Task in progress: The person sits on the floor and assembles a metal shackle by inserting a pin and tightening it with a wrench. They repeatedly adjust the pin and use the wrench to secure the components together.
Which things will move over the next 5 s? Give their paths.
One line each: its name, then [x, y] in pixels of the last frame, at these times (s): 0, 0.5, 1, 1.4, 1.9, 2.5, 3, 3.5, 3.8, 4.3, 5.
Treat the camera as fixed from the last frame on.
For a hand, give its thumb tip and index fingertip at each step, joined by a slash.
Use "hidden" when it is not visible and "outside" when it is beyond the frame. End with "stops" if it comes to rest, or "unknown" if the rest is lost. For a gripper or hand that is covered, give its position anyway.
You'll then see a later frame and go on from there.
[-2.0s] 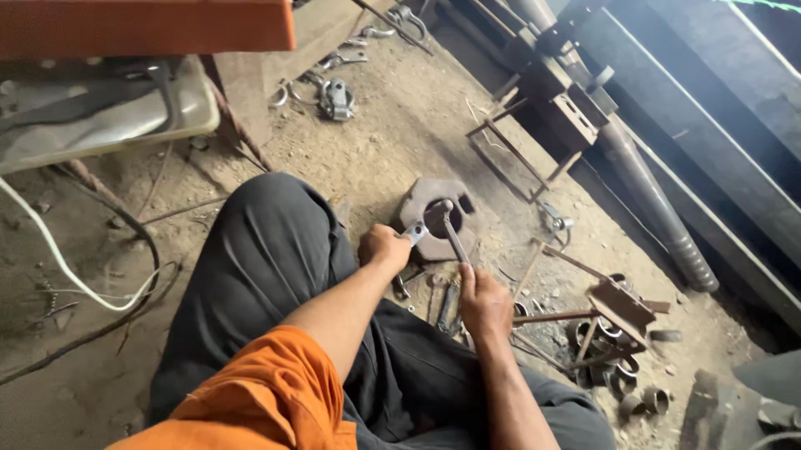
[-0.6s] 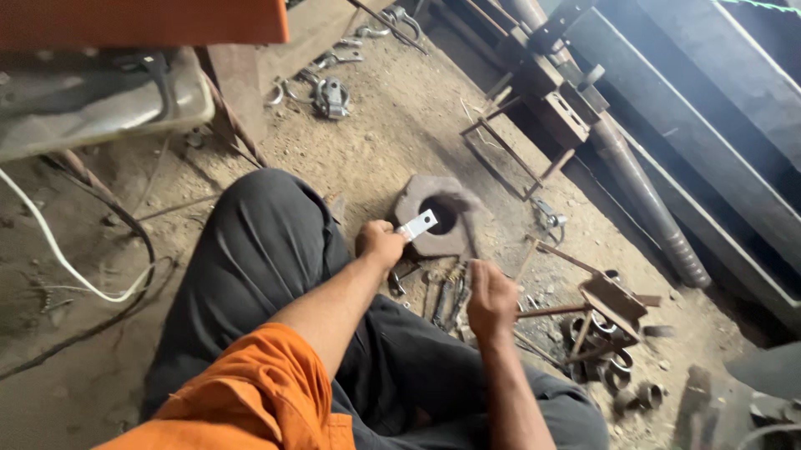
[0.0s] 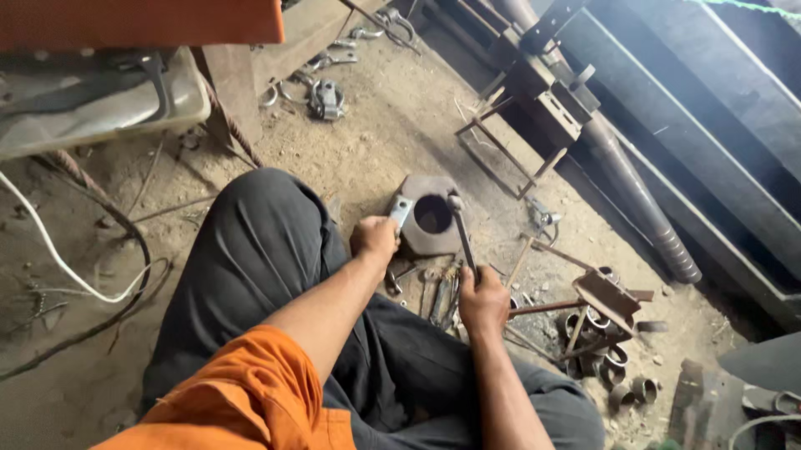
metal-handled hammer: [466, 243] [456, 248] [453, 244] [453, 244] [453, 244] [453, 244] [453, 244] [453, 244] [453, 244] [451, 235] [460, 228]
flat metal bracket with rolled eye: [399, 215] [421, 240] [447, 260] [461, 251] [448, 240] [423, 225] [429, 245] [432, 244] [432, 242] [412, 223] [408, 229]
left hand: [394, 223]/[398, 229] [420, 228]/[435, 236] [441, 243]/[451, 271] [443, 227]/[447, 246] [440, 235]/[446, 225] [413, 206]/[435, 210] [423, 215]/[450, 230] [420, 208]/[446, 226] [420, 206]/[445, 225] [410, 230]/[405, 230] [394, 228]/[398, 233]
right hand: [465, 268]/[471, 269] [467, 263]/[484, 242] [467, 261]/[469, 251] [477, 256]/[482, 249] [465, 264]/[469, 256] [430, 281]/[430, 271] [420, 282]/[429, 280] [423, 279]/[432, 281] [422, 277]/[428, 280] [456, 254]/[463, 259] [469, 257]/[470, 241]

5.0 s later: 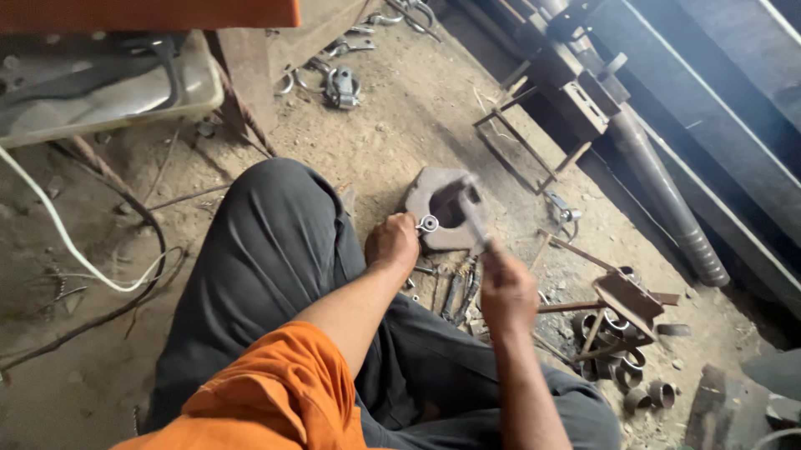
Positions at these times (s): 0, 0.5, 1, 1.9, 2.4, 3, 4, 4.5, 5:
flat metal bracket with rolled eye: [423, 225] [421, 226] [425, 205] [446, 198] [433, 195] [429, 210] [435, 213] [452, 243] [456, 241]
steel shackle ring: hidden hidden hidden hidden hidden [432, 259] [460, 251] [455, 277] [457, 270]
left hand: [409, 224]/[412, 229] [404, 227]/[409, 225] [428, 214]/[432, 212] [446, 213]/[458, 189] [442, 206]/[439, 192] [434, 228]/[428, 204] [434, 200]/[442, 209] [460, 222]/[471, 238] [458, 227]/[471, 241]
right hand: [485, 256]/[487, 240] [476, 259]/[483, 242] [478, 270]/[480, 240] [420, 286]/[426, 284] [414, 291]/[417, 288] [465, 252]/[465, 246] [481, 247]/[470, 227] [457, 254]/[458, 239] [471, 250]/[460, 239]

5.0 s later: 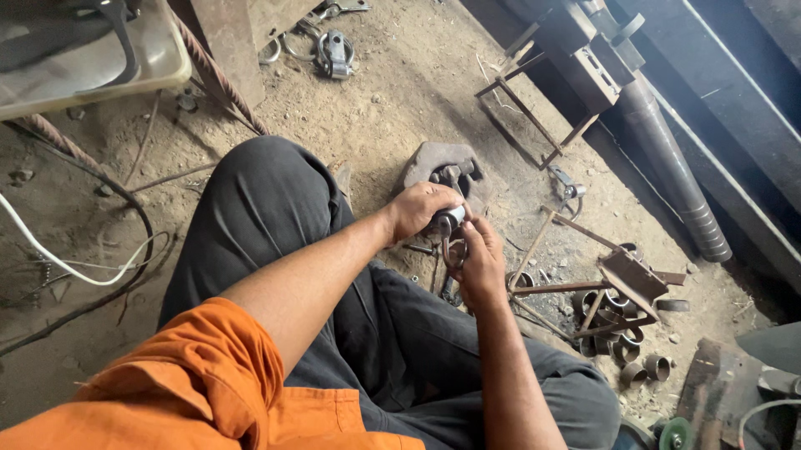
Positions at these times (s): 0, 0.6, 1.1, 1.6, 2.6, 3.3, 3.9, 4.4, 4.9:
flat metal bracket with rolled eye: [451, 215] [434, 185] [421, 182] [417, 187] [441, 202] [438, 207] [446, 210] [454, 217] [458, 220]
steel shackle ring: [452, 245] [444, 207] [431, 197] [430, 198] [451, 189] [455, 198] [465, 182] [469, 184] [478, 186]
steel bolt pin: hidden hidden hidden [422, 265] [461, 207] [460, 209] [469, 218] [476, 218] [474, 222]
left hand: [453, 200]/[467, 215] [456, 185]/[439, 191] [424, 158]/[426, 178] [418, 159]/[424, 175] [448, 173]/[464, 179] [447, 179]/[459, 179] [460, 204]/[477, 177] [455, 188]/[456, 155] [456, 204]/[475, 178]
right hand: [466, 224]/[455, 213] [468, 231]/[447, 241] [430, 256]/[435, 251] [439, 276]/[440, 271] [469, 224]/[469, 221] [459, 225]/[467, 219] [483, 226]/[481, 218] [493, 224]/[490, 217] [493, 229]/[492, 231]

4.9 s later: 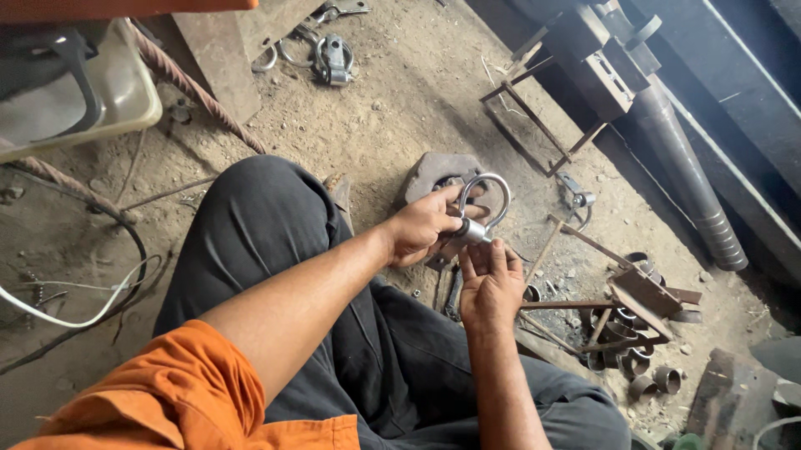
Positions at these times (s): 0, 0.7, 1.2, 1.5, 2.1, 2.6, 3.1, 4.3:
flat metal bracket with rolled eye: [463, 236] [460, 239] [457, 233] [464, 224] [475, 229] [475, 229] [479, 231] [476, 235]
steel shackle ring: [484, 201] [488, 200] [472, 200] [476, 188] [483, 191] [476, 194] [475, 195] [459, 202]
steel bolt pin: [481, 236] [484, 235] [480, 229] [483, 223] [487, 225] [484, 224] [487, 219] [481, 226]
left hand: [461, 220]/[481, 192] [468, 236]/[471, 199] [469, 203]/[474, 207] [461, 207]/[472, 197] [469, 223]/[480, 206] [473, 229]/[482, 180] [473, 221]/[481, 190] [478, 208]/[460, 174]
right hand: [500, 244]/[499, 245] [502, 244]/[510, 244] [500, 241]/[505, 239] [460, 241]/[495, 230] [466, 244]/[495, 227] [472, 244]/[481, 220] [482, 242]/[492, 220] [488, 244]/[480, 247]

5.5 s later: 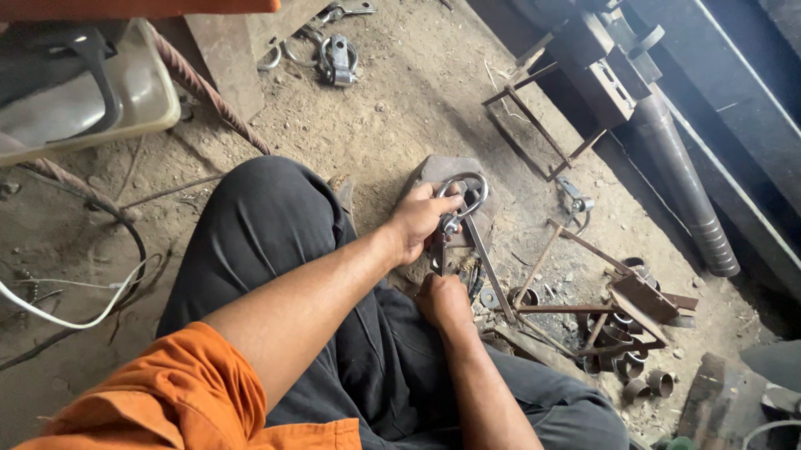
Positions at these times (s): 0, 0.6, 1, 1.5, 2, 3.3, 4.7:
steel bolt pin: [451, 226] [452, 227] [468, 229] [466, 231] [470, 236] [465, 235] [450, 229]
small steel nut: hidden hidden [477, 234] [472, 234] [476, 238] [472, 239] [453, 231]
left hand: [459, 198]/[457, 194] [464, 204]/[455, 195] [466, 212]/[458, 192] [467, 211]/[459, 181] [472, 224]/[465, 180] [467, 222]/[463, 184] [461, 182]/[455, 190]
right hand: [422, 285]/[428, 288] [424, 287]/[429, 277] [480, 240]/[478, 229] [479, 239]/[477, 225] [496, 234]/[474, 244] [473, 243]/[475, 238] [439, 294]/[458, 288]

